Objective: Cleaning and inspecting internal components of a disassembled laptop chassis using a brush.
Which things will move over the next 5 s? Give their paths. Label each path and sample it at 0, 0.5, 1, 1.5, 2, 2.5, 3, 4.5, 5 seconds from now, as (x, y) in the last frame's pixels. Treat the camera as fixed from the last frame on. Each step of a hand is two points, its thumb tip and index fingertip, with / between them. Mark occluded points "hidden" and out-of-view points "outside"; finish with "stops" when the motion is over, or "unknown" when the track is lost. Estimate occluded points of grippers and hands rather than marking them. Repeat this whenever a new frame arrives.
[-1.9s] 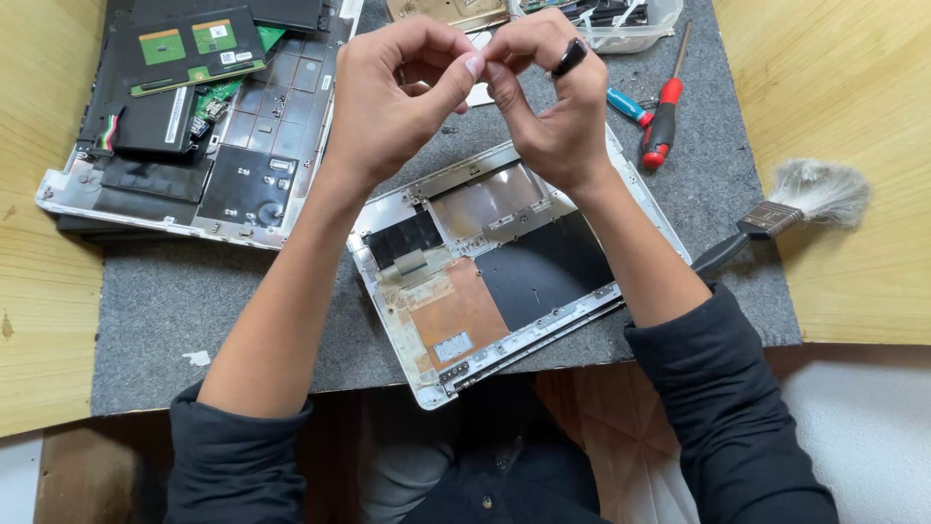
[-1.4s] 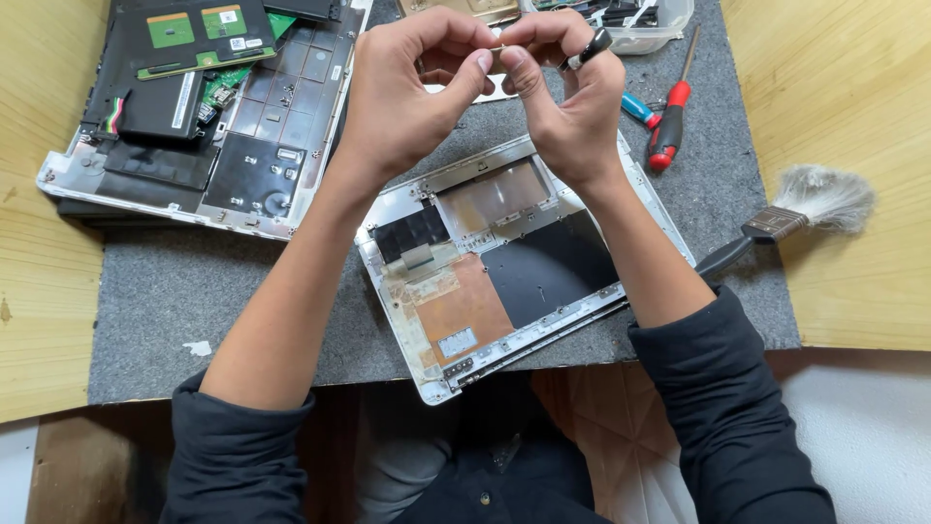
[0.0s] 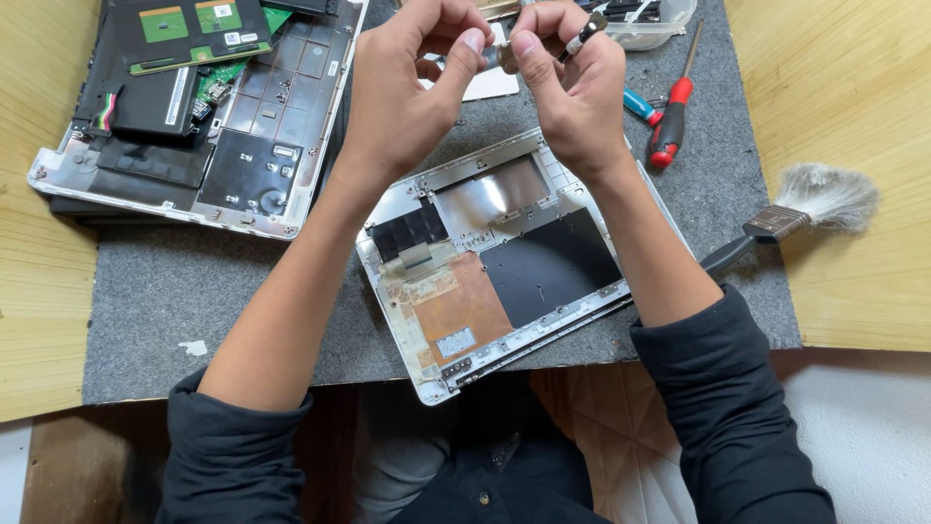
small crumpled piece of beige tape: (502, 57) (494, 62) (492, 46) (492, 46) (511, 46) (496, 42) (493, 39) (494, 35) (486, 34)
left hand: (481, 41)/(491, 39) (484, 58)/(481, 61) (473, 31)/(474, 43) (480, 43)/(477, 43) (467, 33)/(472, 32) (481, 54)/(479, 52) (486, 69)/(486, 49) (485, 54)/(491, 49) (484, 53)/(486, 62)

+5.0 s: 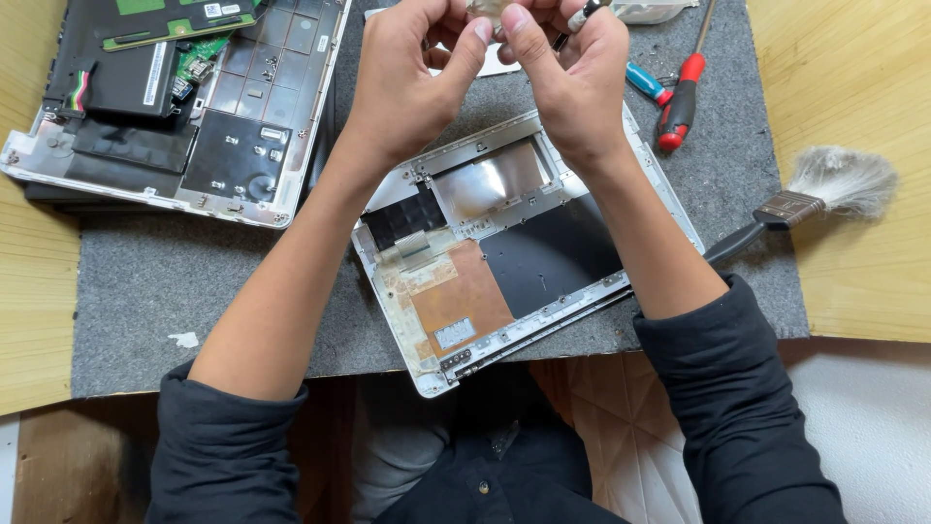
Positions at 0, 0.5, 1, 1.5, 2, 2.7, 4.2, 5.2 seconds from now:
small crumpled piece of beige tape: (489, 10) (498, 6) (492, 10) (491, 12) (492, 13) (496, 12) (485, 36) (486, 40)
left hand: (487, 31)/(489, 41) (487, 28)/(490, 22) (482, 29)/(481, 23) (481, 34)/(481, 28) (481, 28)/(486, 22) (487, 26)/(490, 23) (472, 31)/(472, 31) (456, 30)/(473, 40)
right hand: (508, 23)/(503, 11) (517, 21)/(513, 17) (506, 28)/(508, 20) (506, 28)/(505, 20) (508, 26)/(504, 20) (511, 25)/(506, 21) (494, 43)/(494, 40) (496, 47)/(495, 43)

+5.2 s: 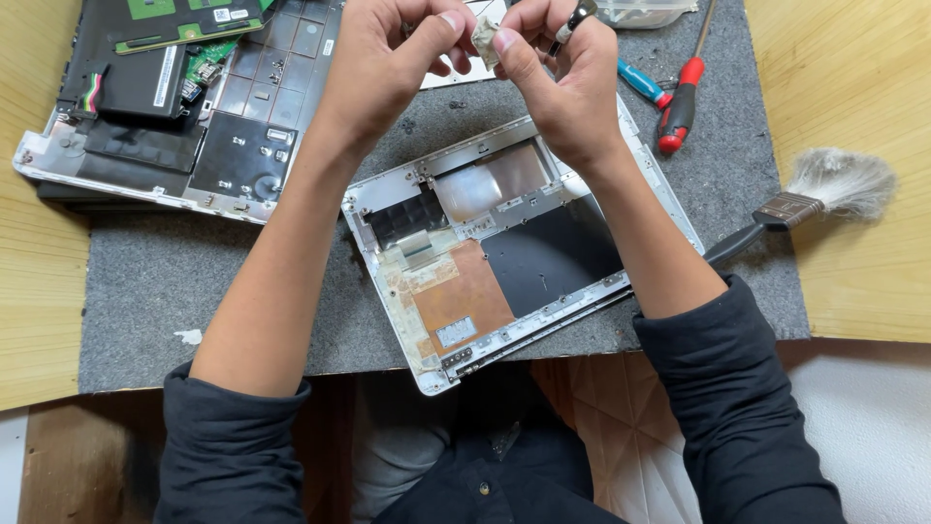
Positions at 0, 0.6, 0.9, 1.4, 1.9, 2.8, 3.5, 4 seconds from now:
small crumpled piece of beige tape: (486, 39) (488, 33) (488, 32) (494, 27) (497, 23) (491, 24) (488, 16) (495, 27)
left hand: (456, 29)/(473, 40) (471, 44)/(479, 32) (475, 45)/(477, 38) (487, 32)/(488, 28) (474, 9)/(491, 9) (480, 27)/(483, 29) stops
right hand: (497, 46)/(495, 42) (501, 39)/(496, 38) (498, 42)/(497, 39) (502, 38)/(504, 37) (509, 29)/(507, 26) (499, 39)/(495, 35) (502, 33)/(502, 14) (511, 29)/(509, 20)

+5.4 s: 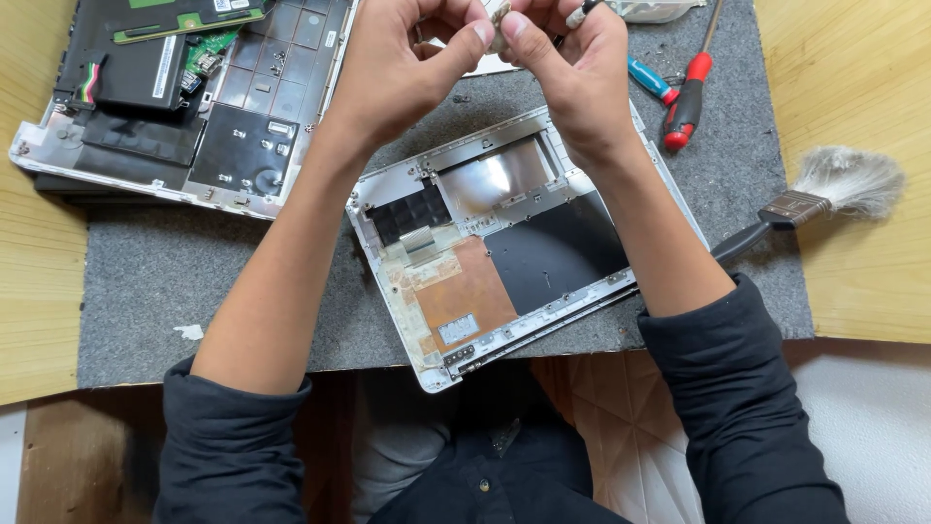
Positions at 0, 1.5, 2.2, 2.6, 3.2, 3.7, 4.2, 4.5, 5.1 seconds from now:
left hand: (488, 41)/(488, 36) (468, 8)/(470, 0) (470, 17)/(467, 1) (479, 22)/(472, 16) (482, 29)/(486, 11) (483, 27)/(482, 10) (487, 33)/(489, 18) (494, 34)/(492, 18) (488, 25)/(485, 22)
right hand: (507, 32)/(509, 15) (496, 45)/(493, 34) (499, 29)/outside (490, 38)/(493, 7) (494, 31)/(488, 10) (508, 21)/(503, 14) (514, 27)/(499, 31) (510, 30)/(490, 52) (508, 36)/(490, 46)

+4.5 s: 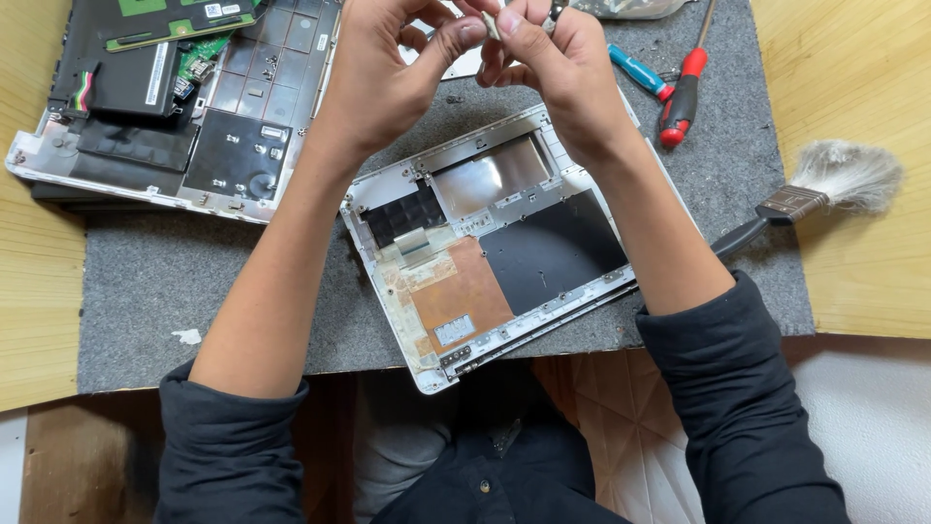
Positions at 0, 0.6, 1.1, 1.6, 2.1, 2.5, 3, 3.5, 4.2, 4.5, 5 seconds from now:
left hand: (488, 32)/(487, 17) (483, 23)/(480, 20) (483, 23)/(479, 12) (476, 35)/(475, 25) (477, 49)/(471, 55) (474, 48)/(465, 55) (486, 62)/(471, 72) (480, 53)/(475, 43) (482, 50)/(478, 49) (482, 50)/(479, 47) (475, 36)/(475, 26)
right hand: (505, 28)/(485, 50) (503, 34)/(485, 44) (507, 29)/(483, 34) (492, 42)/(481, 43) (505, 22)/(492, 38) (500, 38)/(488, 36) (494, 46)/(491, 43) (496, 44)/(492, 41) (492, 42)/(488, 38) (484, 53)/(489, 57) (474, 54)/(474, 48)

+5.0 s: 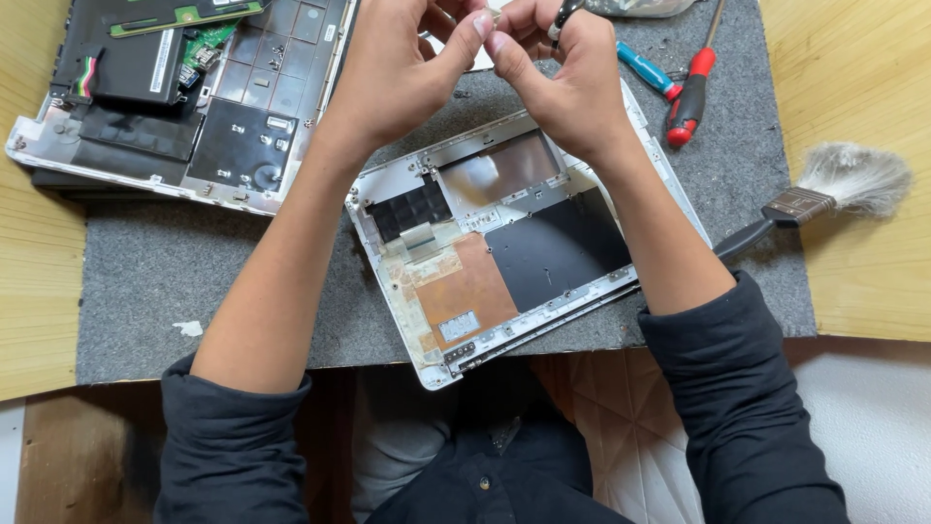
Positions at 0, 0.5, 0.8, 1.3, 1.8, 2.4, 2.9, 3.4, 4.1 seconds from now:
small crumpled piece of beige tape: (495, 20) (493, 47) (489, 40) (487, 32) (489, 39) (495, 42) (477, 46) (477, 46) (434, 71)
left hand: (485, 28)/(485, 17) (476, 63)/(470, 66) (475, 56)/(470, 64) (477, 49)/(476, 40) (475, 47)/(473, 43) (481, 48)/(475, 14) (472, 43)/(475, 33) (468, 36)/(471, 20) (407, 43)/(421, 40)
right hand: (484, 47)/(483, 40) (498, 40)/(495, 41) (496, 47)/(490, 39) (489, 43)/(489, 38) (491, 46)/(488, 34) (493, 47)/(491, 30) (479, 52)/(475, 30) (488, 54)/(485, 44) outside/(542, 11)

